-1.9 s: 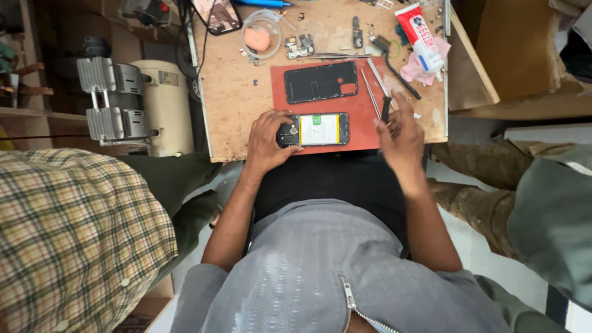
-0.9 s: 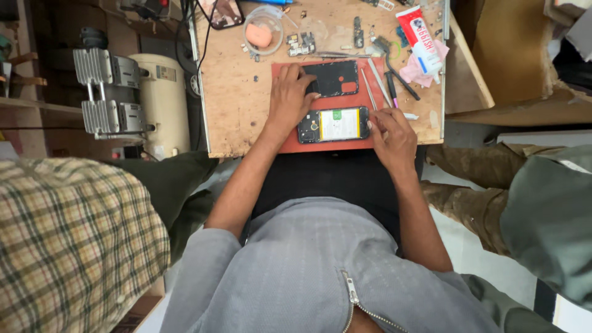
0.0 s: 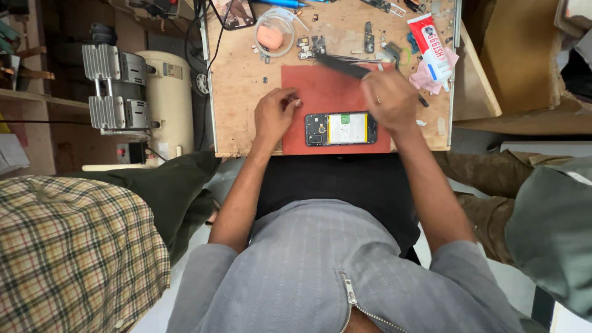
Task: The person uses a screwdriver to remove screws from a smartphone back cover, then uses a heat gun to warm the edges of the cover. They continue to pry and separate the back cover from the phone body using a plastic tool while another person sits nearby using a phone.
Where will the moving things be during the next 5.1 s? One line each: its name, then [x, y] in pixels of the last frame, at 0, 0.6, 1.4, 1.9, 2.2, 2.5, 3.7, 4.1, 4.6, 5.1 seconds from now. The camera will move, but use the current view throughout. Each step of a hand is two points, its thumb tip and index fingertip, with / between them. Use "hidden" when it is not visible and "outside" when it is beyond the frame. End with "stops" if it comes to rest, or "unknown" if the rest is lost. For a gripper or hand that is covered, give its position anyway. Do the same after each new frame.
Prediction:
black phone back cover: [342, 66] [342, 126] [355, 106] [354, 113] [350, 112] [365, 105] [347, 113] [351, 108] [346, 112] [340, 115]
left hand: [298, 101]/[296, 90] [324, 119]/[334, 107] [331, 101]/[330, 116] [327, 108]/[316, 113] [328, 114]/[317, 119] [303, 106]/[296, 118] [316, 105]/[307, 104] [269, 110]/[266, 111] [315, 99]/[317, 92] [315, 99]/[308, 102]
right hand: [364, 85]/[366, 81] [373, 119]/[371, 122] [365, 135]/[365, 122] [366, 140]/[372, 125] [365, 138]/[370, 126] [374, 134]/[378, 119] [359, 139]/[366, 127] [364, 136]/[371, 121] [359, 137]/[366, 124] [354, 140]/[360, 129]

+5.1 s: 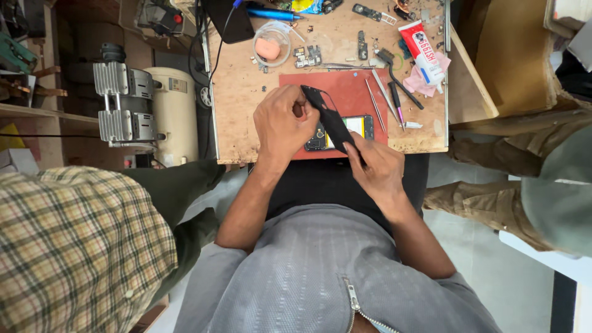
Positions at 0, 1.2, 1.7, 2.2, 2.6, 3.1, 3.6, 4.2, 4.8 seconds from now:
black phone back cover: [329, 120] [339, 130] [323, 145] [375, 109] [309, 149] [328, 162] [323, 156] [284, 143] [285, 140]
left hand: [308, 106]/[301, 109] [318, 95]/[313, 89] [287, 109]/[286, 108] [266, 110]/[267, 111] [291, 118]/[288, 120] [309, 132]/[309, 134] [285, 124]/[295, 119] [243, 110]/[285, 101] [244, 112]/[285, 104]
right hand: [348, 143]/[353, 132] [355, 152]/[363, 139] [341, 153]/[340, 139] [395, 127]/[404, 110] [332, 167]/[331, 147] [334, 167]/[334, 158] [332, 169]/[335, 151] [353, 127]/[354, 121] [400, 116]/[403, 115]

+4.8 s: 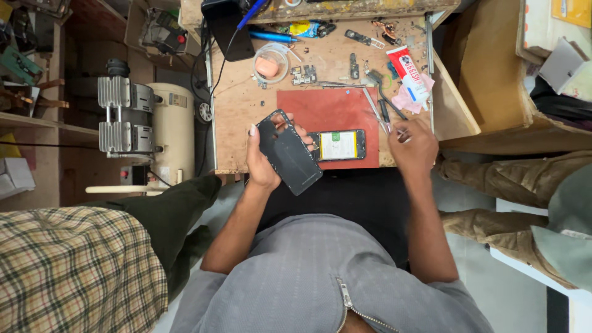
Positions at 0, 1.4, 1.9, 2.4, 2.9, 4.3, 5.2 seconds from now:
black phone back cover: [288, 153] [305, 150] [315, 153] [319, 153] [320, 154] [317, 154] [329, 164]
thin metal pry tool: [376, 113] [361, 141] [326, 140] [330, 141] [330, 144] [329, 148] [337, 146]
left hand: [249, 126]/[288, 119] [262, 127]/[310, 115] [276, 131]/[322, 117] [283, 132]/[327, 117] [286, 134]/[331, 119] [281, 134]/[331, 118] [308, 159]/[341, 120]
right hand: [395, 131]/[398, 130] [358, 144]/[351, 125] [327, 144]/[323, 133] [330, 144]/[325, 134] [332, 145]/[325, 137] [325, 149]/[319, 140] [337, 149]/[328, 143]

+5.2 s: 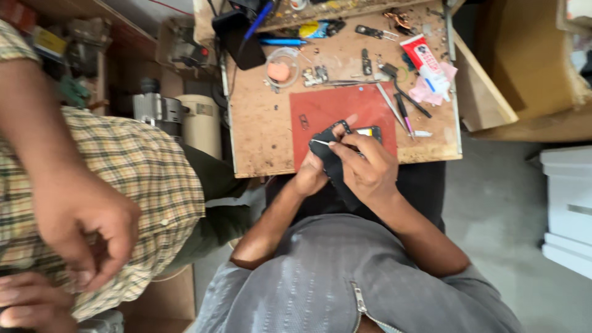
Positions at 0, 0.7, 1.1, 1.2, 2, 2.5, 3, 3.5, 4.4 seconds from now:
black phone back cover: [337, 165] [341, 168] stops
left hand: [315, 159]/[350, 120] [347, 171]/[355, 133] [347, 169]/[351, 130] [346, 169]/[350, 130] [345, 170]/[353, 144] [345, 170]/[353, 154] [346, 172]/[355, 151] [341, 166]/[359, 128] [345, 170]/[360, 126]
right hand: [345, 149]/[335, 143] [348, 153]/[339, 142] [350, 156]/[339, 138] [344, 154]/[340, 138] [353, 151]/[345, 141] [355, 151]/[345, 140] [354, 153]/[344, 144] [349, 159]/[338, 150] [354, 158]/[341, 144]

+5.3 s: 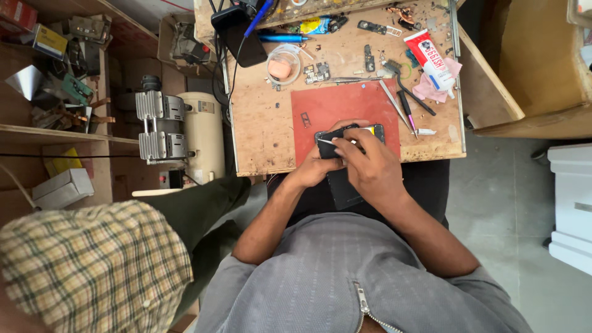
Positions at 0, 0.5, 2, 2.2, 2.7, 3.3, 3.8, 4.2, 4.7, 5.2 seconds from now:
black phone back cover: [341, 167] [346, 170] [338, 166] [343, 153] [353, 149] [357, 156] [360, 159] [359, 162] [334, 159] [321, 148]
thin metal pry tool: [339, 144] [344, 145] [359, 146] hidden hidden hidden hidden hidden [355, 130] [406, 122]
left hand: [344, 166]/[361, 125] [346, 169]/[365, 127] [342, 154]/[354, 117] [347, 141]/[347, 106] [319, 124]/[313, 130] [315, 109]/[310, 94] [343, 121]/[350, 117] [342, 131]/[347, 105] [321, 138]/[334, 128] [307, 126]/[322, 118]
right hand: [344, 153]/[338, 140] [353, 151]/[342, 140] [359, 147]/[366, 134] [352, 154]/[357, 143] [362, 152]/[367, 146] [367, 158]/[371, 150] [366, 158]/[372, 150] [365, 161]/[370, 154] [367, 143]/[371, 132] [516, 148]/[549, 124]

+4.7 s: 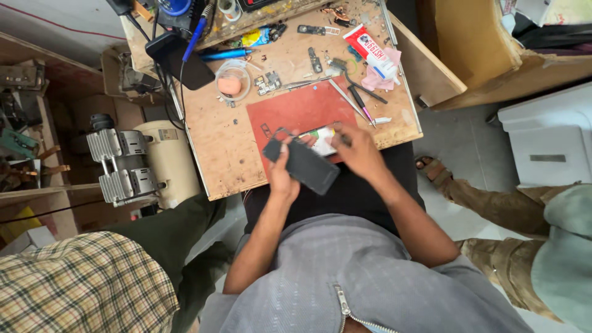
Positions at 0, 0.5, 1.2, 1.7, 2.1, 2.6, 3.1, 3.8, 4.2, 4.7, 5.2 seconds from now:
black phone back cover: [302, 163] [287, 155] [279, 161] [272, 167] [274, 167] [293, 155] [293, 153] [292, 161] [292, 162] [292, 163] [295, 167]
thin metal pry tool: [314, 131] [353, 115] stops
blue electric tool with metal tip: hidden hidden hidden hidden hidden [389, 152] [346, 139] [335, 144] [335, 145] [335, 146] [346, 157]
left hand: [284, 145]/[296, 133] [268, 136]/[283, 125] [264, 144]/[279, 131] [259, 151]/[271, 136] [261, 150]/[272, 137] [278, 141]/[290, 126] [286, 136]/[305, 121] [289, 152]/[303, 132] [290, 154]/[302, 134] [290, 156]/[303, 135] [294, 158]/[309, 139]
right hand: [331, 140]/[333, 129] [462, 121]/[485, 93] outside outside outside [374, 150]/[383, 129] [359, 153]/[359, 111] [338, 159]/[348, 117] [338, 161]/[349, 118] [340, 164]/[349, 118] [353, 147]/[346, 129]

